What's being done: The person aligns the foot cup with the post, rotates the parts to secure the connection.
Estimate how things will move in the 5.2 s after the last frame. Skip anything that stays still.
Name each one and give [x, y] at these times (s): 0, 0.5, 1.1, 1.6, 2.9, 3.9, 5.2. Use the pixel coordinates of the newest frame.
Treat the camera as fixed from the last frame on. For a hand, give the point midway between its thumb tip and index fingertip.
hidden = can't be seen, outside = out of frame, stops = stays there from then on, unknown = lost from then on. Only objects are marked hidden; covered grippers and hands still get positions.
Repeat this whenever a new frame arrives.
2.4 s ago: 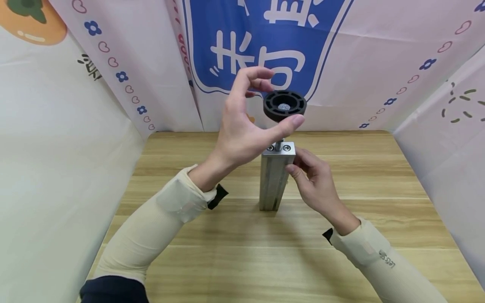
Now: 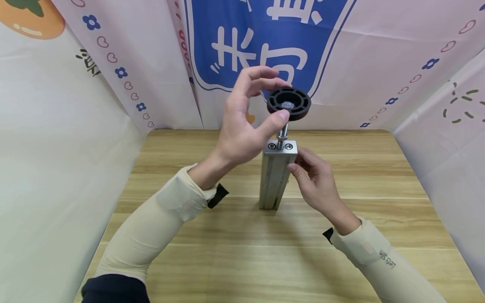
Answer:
left hand: [274, 93] [273, 93] [284, 99] [281, 98] [281, 97] [275, 95] [280, 97]

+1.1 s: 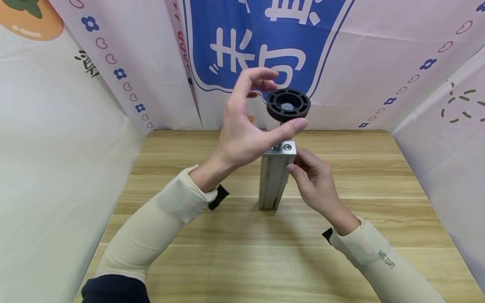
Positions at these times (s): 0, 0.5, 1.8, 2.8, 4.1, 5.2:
left hand: [282, 100] [279, 98] [279, 97] [273, 96] [279, 98] [279, 100]

